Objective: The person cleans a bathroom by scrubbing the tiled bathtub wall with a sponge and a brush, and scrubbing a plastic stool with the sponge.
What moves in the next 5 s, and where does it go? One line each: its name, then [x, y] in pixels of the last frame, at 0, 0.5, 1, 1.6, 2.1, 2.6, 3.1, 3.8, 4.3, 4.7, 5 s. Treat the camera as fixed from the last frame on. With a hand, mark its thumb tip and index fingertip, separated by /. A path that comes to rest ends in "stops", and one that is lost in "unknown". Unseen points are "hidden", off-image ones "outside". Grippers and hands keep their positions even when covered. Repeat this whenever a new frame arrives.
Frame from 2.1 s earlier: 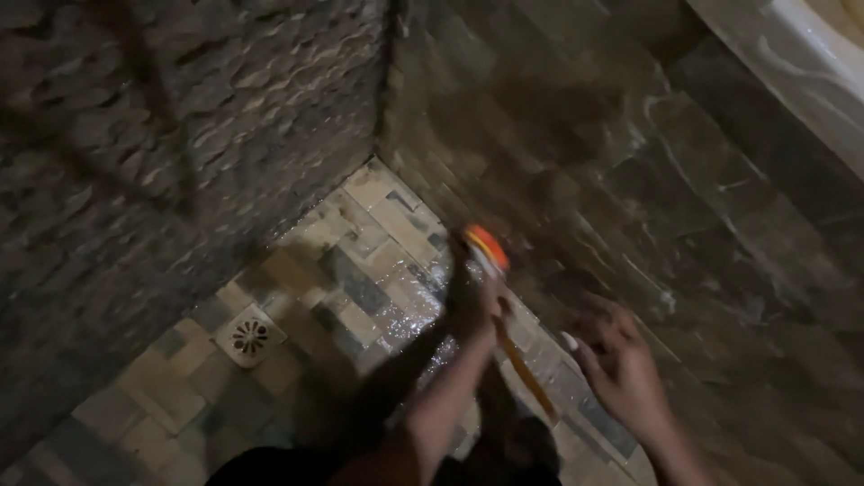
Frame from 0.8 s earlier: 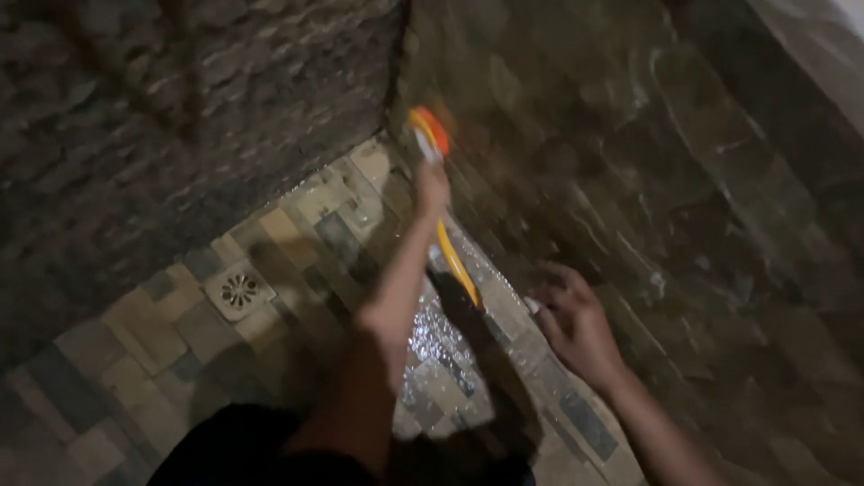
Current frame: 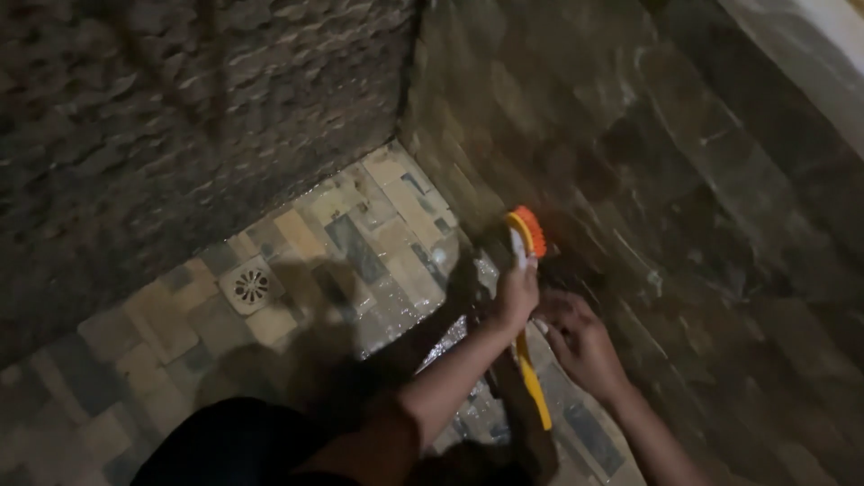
yellow long-handled brush with orange bristles: [521, 321] [511, 302] [490, 278] [512, 298] [510, 294] [518, 279] [504, 250] [481, 219] [442, 230] [403, 146] [408, 130]
left hand: [515, 245]/[521, 239] [507, 232]/[503, 211] [491, 215]/[486, 197] [511, 221]/[494, 199] [513, 227]/[514, 217] [515, 206]/[518, 203] [502, 197]/[505, 185] [482, 149]/[486, 150] [400, 167]/[397, 146] [355, 199]/[367, 190] [368, 219]/[379, 216]
right hand: [550, 330]/[539, 315] [559, 329]/[549, 314] [530, 285]/[525, 270] [507, 325]/[502, 321] [503, 331]/[497, 318] [521, 427]/[519, 413] [550, 283]/[559, 258] [478, 240]/[474, 241] [437, 220]/[433, 242] [396, 143]/[395, 143] [402, 141]/[395, 153]

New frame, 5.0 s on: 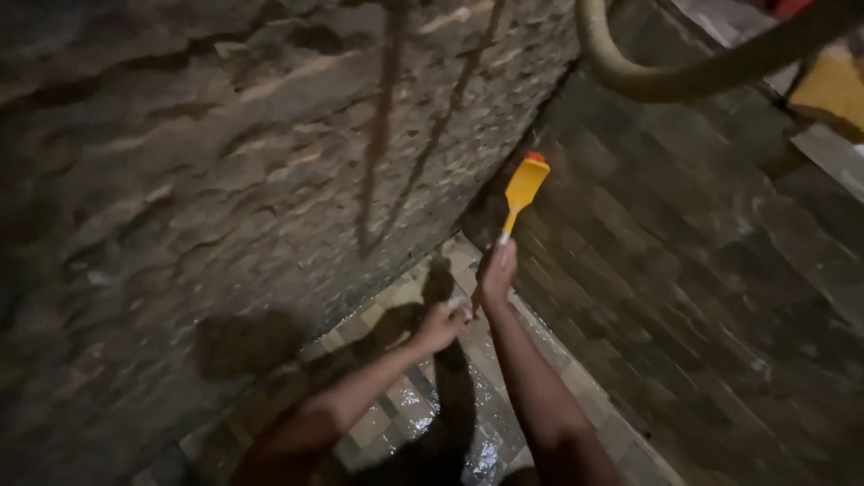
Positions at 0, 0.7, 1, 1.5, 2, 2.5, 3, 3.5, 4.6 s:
yellow long-handled brush with orange bristles: [506, 232] [509, 199] [538, 162] [537, 180] [520, 195] [518, 187] [500, 226] [489, 245] [519, 332]
left hand: [466, 310]/[473, 307] [441, 311]/[451, 305] [454, 311]/[462, 307] [457, 309]/[466, 302] [469, 317]/[478, 307] [468, 308]/[477, 299] [444, 314]/[453, 303] [448, 314]/[457, 302] [449, 324]/[458, 311]
right hand: [502, 242]/[493, 251] [515, 190]/[509, 191] [535, 176]/[528, 177] [542, 175]/[532, 187] [531, 179]/[522, 181] [524, 166]/[520, 165] [504, 203]/[500, 202] [492, 219]/[486, 225] [514, 301]/[514, 306]

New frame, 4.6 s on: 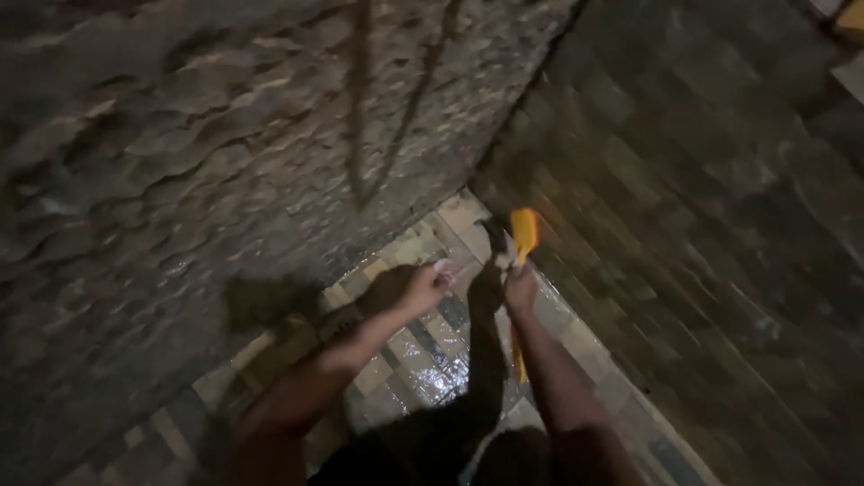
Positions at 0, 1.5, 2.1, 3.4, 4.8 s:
yellow long-handled brush with orange bristles: [518, 289] [511, 332] [509, 341] stops
yellow sponge with green scouring side: [852, 16] outside [666, 245] [614, 220] [693, 114]
left hand: [448, 280]/[458, 268] [863, 22]/[850, 16] [618, 265]/[625, 253] [579, 204]/[584, 178] [568, 157]/[586, 159]
right hand: [515, 259]/[514, 264] [527, 330]/[517, 313] [643, 231]/[633, 217] [616, 228]/[616, 201] [667, 118]/[675, 69]

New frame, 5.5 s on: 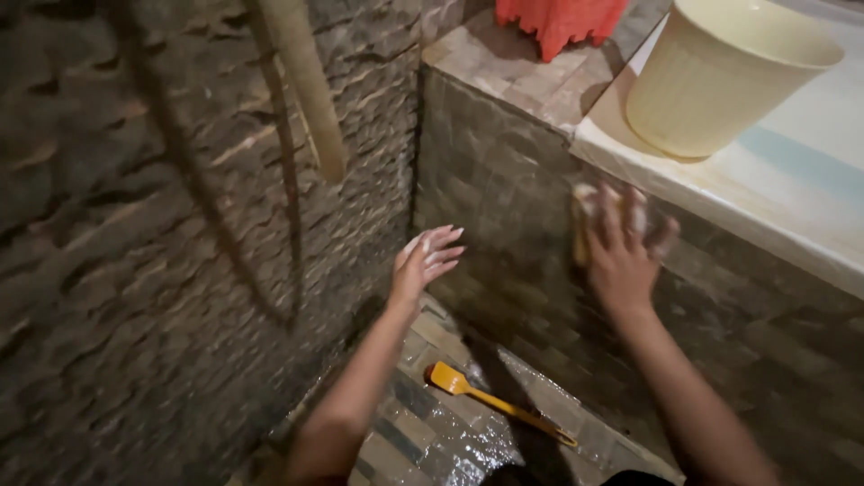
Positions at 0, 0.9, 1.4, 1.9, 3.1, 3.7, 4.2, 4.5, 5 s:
yellow sponge with green scouring side: [594, 224] [509, 258] [569, 343] [675, 436] outside outside outside outside outside
left hand: [424, 236]/[445, 228] [431, 253]/[446, 240] [537, 320]/[534, 296] [669, 417]/[673, 430] outside outside outside outside outside
right hand: [584, 217]/[582, 194] [514, 270]/[498, 241] [583, 353]/[583, 334] [692, 460]/[686, 455] outside outside outside outside outside

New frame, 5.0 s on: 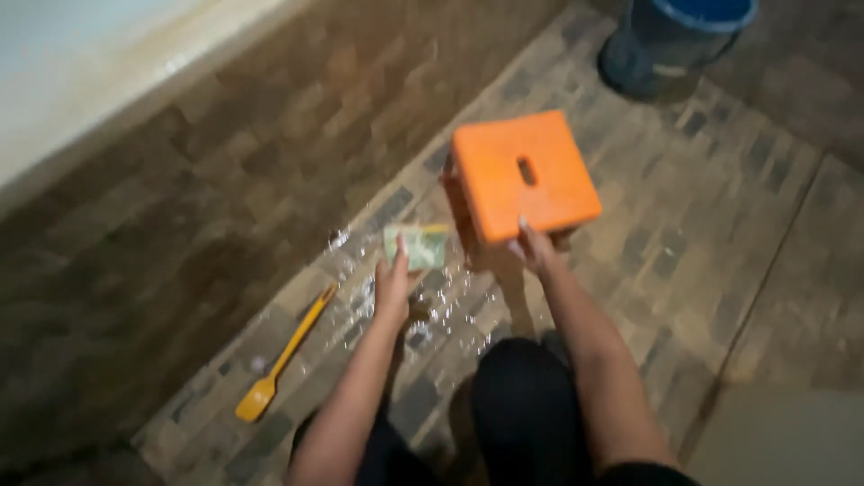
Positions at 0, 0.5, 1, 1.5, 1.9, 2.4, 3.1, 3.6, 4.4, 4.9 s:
yellow sponge with green scouring side: [414, 247] [383, 258] [342, 262] [347, 272] [337, 286] [344, 354] [288, 387] [232, 375] [164, 330] [88, 288]
orange plastic stool: [525, 175] [471, 235] [467, 252] [463, 277] [452, 340] [469, 436] [459, 462] stops
left hand: [399, 240]/[409, 239] [370, 257]/[369, 255] [329, 269]/[337, 266] [333, 278]/[346, 266] [321, 294]/[332, 279] [328, 365]/[338, 352] [275, 400]/[291, 390] [230, 384]/[245, 366] [180, 333]/[189, 315] [90, 300]/[60, 291]
right hand: [519, 212]/[512, 211] [543, 262]/[536, 265] [478, 194]/[481, 182] [454, 202]/[458, 200] [421, 263]/[425, 267] [406, 379]/[420, 375] [376, 370]/[353, 355] [257, 324]/[251, 355] [152, 325]/[118, 287] [86, 261]/[29, 209]

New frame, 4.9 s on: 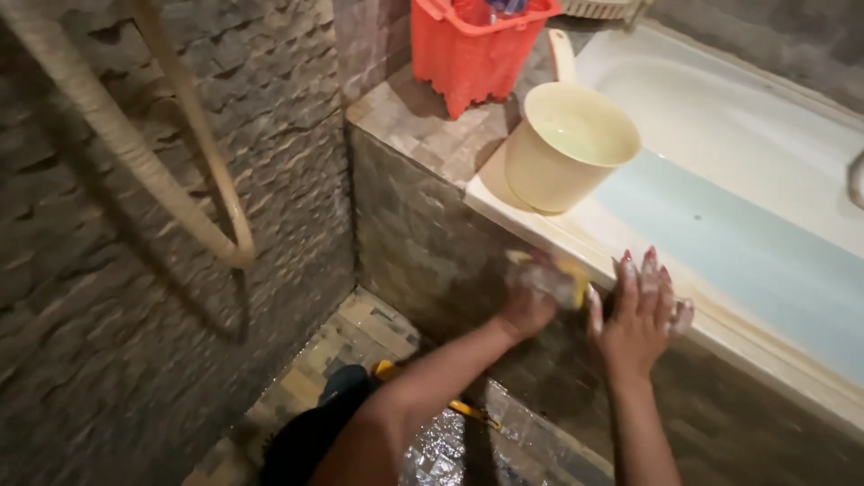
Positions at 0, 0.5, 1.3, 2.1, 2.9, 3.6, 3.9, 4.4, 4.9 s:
yellow long-handled brush with orange bristles: [437, 397] [437, 397] [437, 397] [440, 382] [415, 384] [501, 365] [493, 372] [491, 368] [501, 286]
yellow sponge with green scouring side: [553, 279] [491, 230] [529, 297] [387, 321] [380, 308] [440, 321] [448, 323] [434, 299] [385, 280]
left hand: [545, 283]/[547, 266] [511, 257]/[491, 234] [531, 310]/[544, 281] [387, 329]/[388, 314] [374, 302]/[354, 270] [445, 311]/[451, 299] [457, 312]/[463, 312] [444, 301]/[450, 297] [381, 275]/[384, 255]
right hand: [593, 290]/[629, 261] [575, 290]/[615, 256] [575, 317]/[602, 303] [438, 359]/[438, 359] [407, 392]/[410, 379] [491, 384]/[504, 357] [481, 384]/[494, 360] [476, 366]/[490, 345] [493, 290]/[524, 251]

